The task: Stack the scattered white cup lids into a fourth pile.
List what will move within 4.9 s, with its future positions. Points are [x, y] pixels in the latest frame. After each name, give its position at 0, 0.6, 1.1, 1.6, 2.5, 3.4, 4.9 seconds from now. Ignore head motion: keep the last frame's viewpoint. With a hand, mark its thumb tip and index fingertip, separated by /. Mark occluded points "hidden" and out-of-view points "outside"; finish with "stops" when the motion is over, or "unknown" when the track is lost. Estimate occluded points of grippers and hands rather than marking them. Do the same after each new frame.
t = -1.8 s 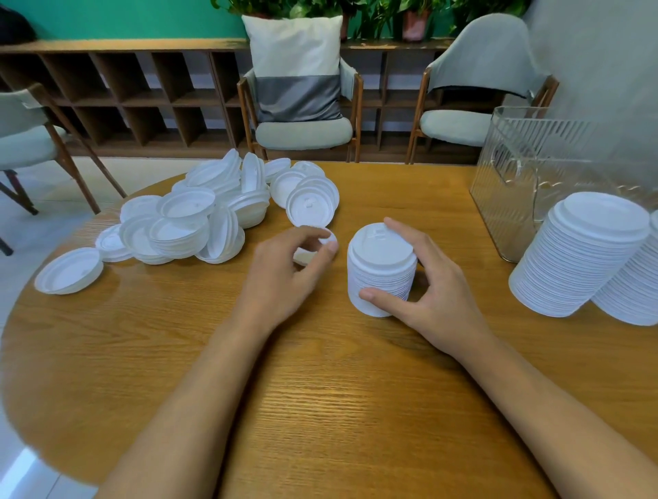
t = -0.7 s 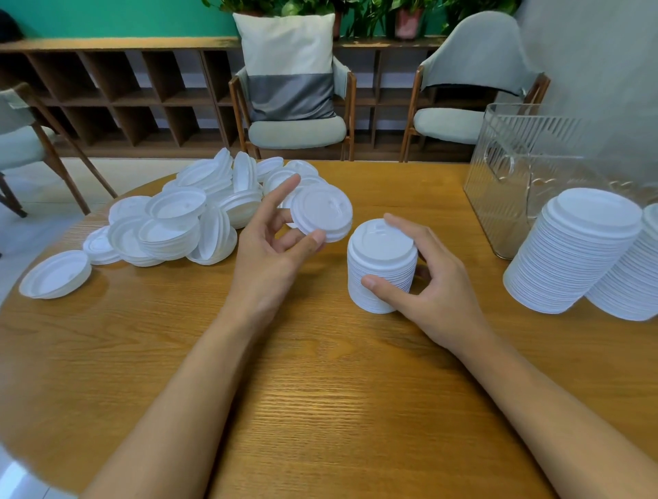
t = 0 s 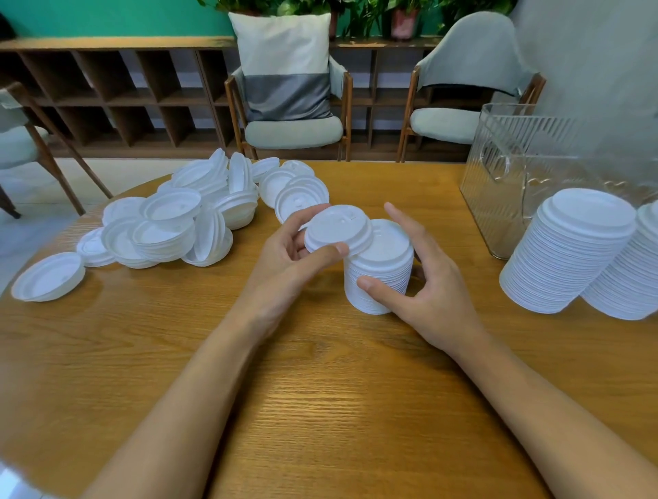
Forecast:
white cup lid: [338, 230] [362, 240] [372, 242] [374, 246] [379, 243] [377, 241] hidden
white cup lid: [298, 204] [298, 204] [298, 204] [298, 204] [299, 221] [321, 203] [375, 241]
left hand: [344, 254]/[336, 215] [373, 255]/[353, 223] [386, 264]/[366, 219] [389, 274]/[370, 224] [304, 246]/[301, 244] [297, 213]/[289, 181] [377, 260]/[364, 221]
right hand: [364, 282]/[387, 208] [362, 286]/[380, 216] [358, 287]/[388, 208] [361, 290]/[378, 224] stops

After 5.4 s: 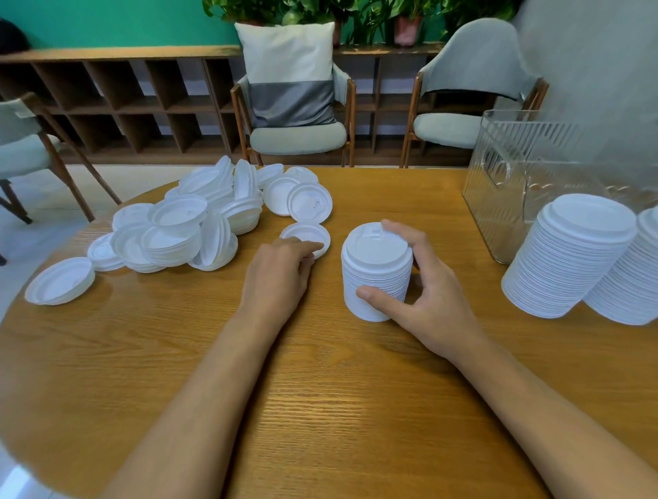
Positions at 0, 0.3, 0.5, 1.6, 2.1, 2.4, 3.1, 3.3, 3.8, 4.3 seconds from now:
white cup lid: [305, 240] [324, 246] [323, 229] [368, 237] [375, 242] [376, 245] [386, 240] stops
white cup lid: [309, 204] [309, 204] [309, 204] [309, 204] [309, 204] [309, 204] [309, 204] [311, 203] [316, 228] [320, 215]
left hand: [307, 258]/[320, 241] [321, 263]/[328, 237] [320, 240]/[310, 201] [365, 261]/[355, 209] [378, 261]/[365, 218] [387, 263]/[368, 220] [316, 248]/[315, 221] [319, 240]/[314, 212] [313, 245]/[312, 241] [317, 225]/[317, 213]
right hand: [363, 294]/[383, 226] [369, 284]/[394, 222] [368, 283]/[395, 223] [368, 280]/[399, 208] [368, 281]/[389, 215] [366, 281]/[384, 223] [369, 283]/[394, 218] stops

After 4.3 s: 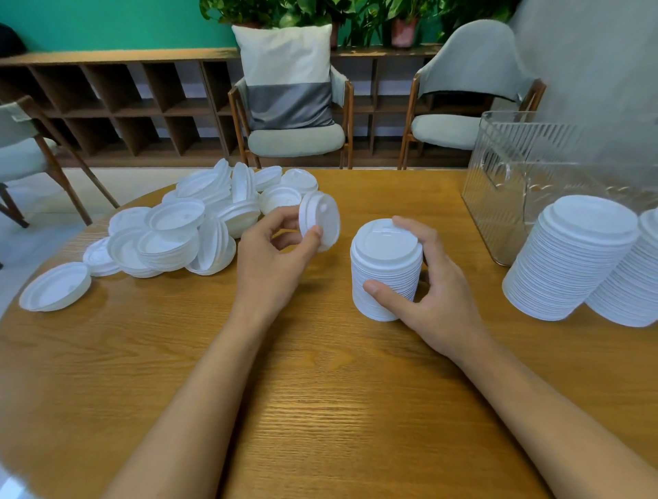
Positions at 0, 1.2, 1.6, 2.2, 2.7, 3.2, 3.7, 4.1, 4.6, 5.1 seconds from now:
white cup lid: [320, 220] [378, 248] [377, 249] [385, 244] [387, 244] [388, 243] [388, 244] [396, 253] hidden hidden
white cup lid: [280, 201] [280, 201] [280, 201] [280, 202] [295, 226] [319, 240] [319, 222] [355, 231] [382, 246] [384, 250]
left hand: [316, 228]/[316, 216] [388, 264]/[373, 223] [392, 266]/[381, 227] [304, 238]/[304, 222] [296, 249]/[306, 245] [323, 263]/[311, 250] [319, 225]/[303, 205] [327, 223]/[338, 205] [388, 260]/[381, 223] [402, 269]/[390, 227]
right hand: [371, 288]/[393, 223] [368, 287]/[388, 221] [362, 305]/[388, 226] [366, 293]/[396, 218] [366, 293]/[395, 217] [369, 291]/[397, 218] [371, 282]/[398, 224] [372, 283]/[394, 224] [372, 283]/[398, 212] [369, 294]/[397, 229]

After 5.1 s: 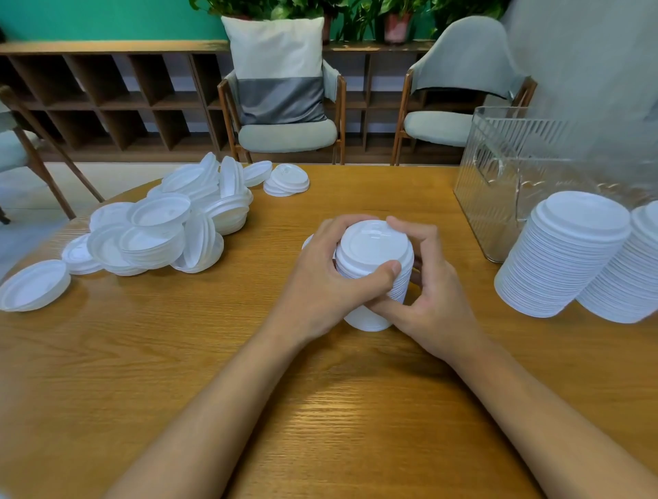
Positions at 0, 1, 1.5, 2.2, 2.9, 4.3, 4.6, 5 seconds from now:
stack of white cup lids: [373, 277] [392, 265] [392, 265] [383, 274] [375, 272] [388, 252] stops
white cup lid: [374, 247] [395, 236] [395, 236] hidden hidden hidden hidden hidden
white cup lid: [319, 251] [330, 236] [334, 207] [378, 235] [376, 238] [389, 218] [387, 215] [385, 212]
left hand: [393, 266]/[381, 223] [334, 256]/[326, 249] [308, 212]/[303, 186] [353, 230]/[369, 218] [398, 256]/[376, 215] [318, 211]/[303, 177] [313, 192]/[293, 159] [316, 181]/[285, 160]
right hand: [359, 293]/[388, 225] [375, 275]/[408, 213] [375, 273]/[407, 214] [371, 279]/[398, 206] [365, 284]/[391, 212] [369, 277]/[406, 203] stops

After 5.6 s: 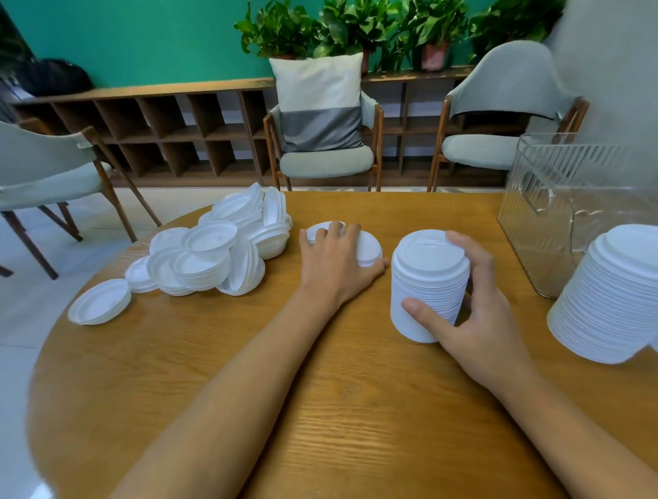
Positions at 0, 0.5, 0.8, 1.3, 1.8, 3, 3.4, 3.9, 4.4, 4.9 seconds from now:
stack of white cup lids: [429, 286] [426, 291] [436, 294] [433, 300] [431, 303] [427, 304] [432, 298] [431, 298] [424, 305] [422, 305]
white cup lid: [431, 256] [427, 260] [438, 263] [448, 274] hidden hidden hidden hidden hidden hidden
white cup lid: [325, 234] [343, 254] [381, 241] [433, 255] [445, 264] [445, 275] [445, 273] [452, 271] hidden hidden
white cup lid: [361, 248] [368, 291] [368, 291] [368, 291] [368, 291] [368, 291] [359, 290] [361, 261] [424, 261] [425, 270]
left hand: [391, 258]/[358, 233] [357, 263]/[354, 243] [352, 237]/[351, 215] [397, 251]/[399, 230] [415, 285]/[413, 234] [466, 286]/[421, 254] [376, 312]/[364, 260] [368, 280]/[361, 233] [409, 286]/[406, 222] [437, 292]/[415, 241]
right hand: [407, 312]/[449, 237] [404, 313]/[446, 240] [407, 311]/[452, 246] [420, 301]/[455, 246] [421, 303]/[454, 240] [406, 327]/[443, 247] [412, 319]/[448, 242] [416, 309]/[445, 244] [409, 308]/[454, 225] [409, 309]/[447, 234]

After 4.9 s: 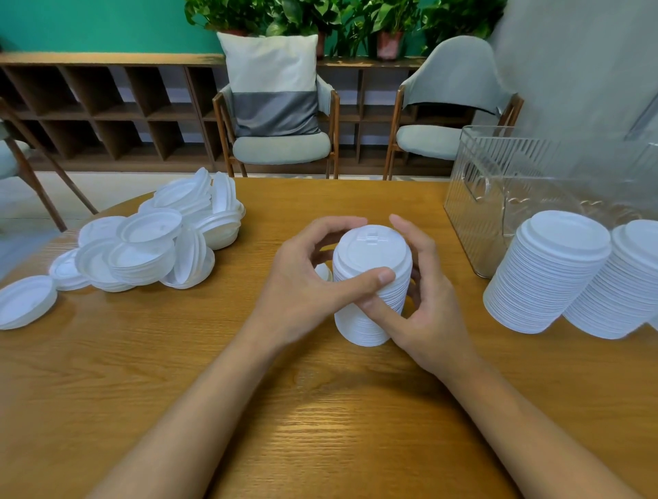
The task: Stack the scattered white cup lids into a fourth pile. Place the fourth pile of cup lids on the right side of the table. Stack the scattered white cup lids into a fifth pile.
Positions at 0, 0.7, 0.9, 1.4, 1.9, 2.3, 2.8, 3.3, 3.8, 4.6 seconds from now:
stack of white cup lids: [370, 288] [375, 282] [375, 283] [374, 284] [373, 282] [373, 282] [385, 291] [589, 387] outside outside
white cup lid: [372, 254] [378, 252] [378, 252] [386, 256] hidden hidden hidden hidden hidden hidden
white cup lid: [318, 277] [318, 277] [302, 280] [345, 237] [371, 248] [371, 250] [387, 259] [651, 364] outside outside
left hand: [384, 275]/[364, 226] [325, 300]/[307, 246] [320, 300]/[306, 251] [345, 251]/[339, 213] [386, 270]/[370, 218] [380, 267]/[372, 224] [375, 294]/[363, 240] [447, 365]/[454, 343] [567, 384]/[571, 384] [577, 390]/[585, 391]
right hand: [358, 293]/[393, 220] [360, 301]/[391, 229] [355, 304]/[390, 230] [365, 294]/[395, 224] [367, 289]/[395, 223] [357, 301]/[389, 227] [362, 327]/[410, 233] [536, 413]/[649, 318] outside outside

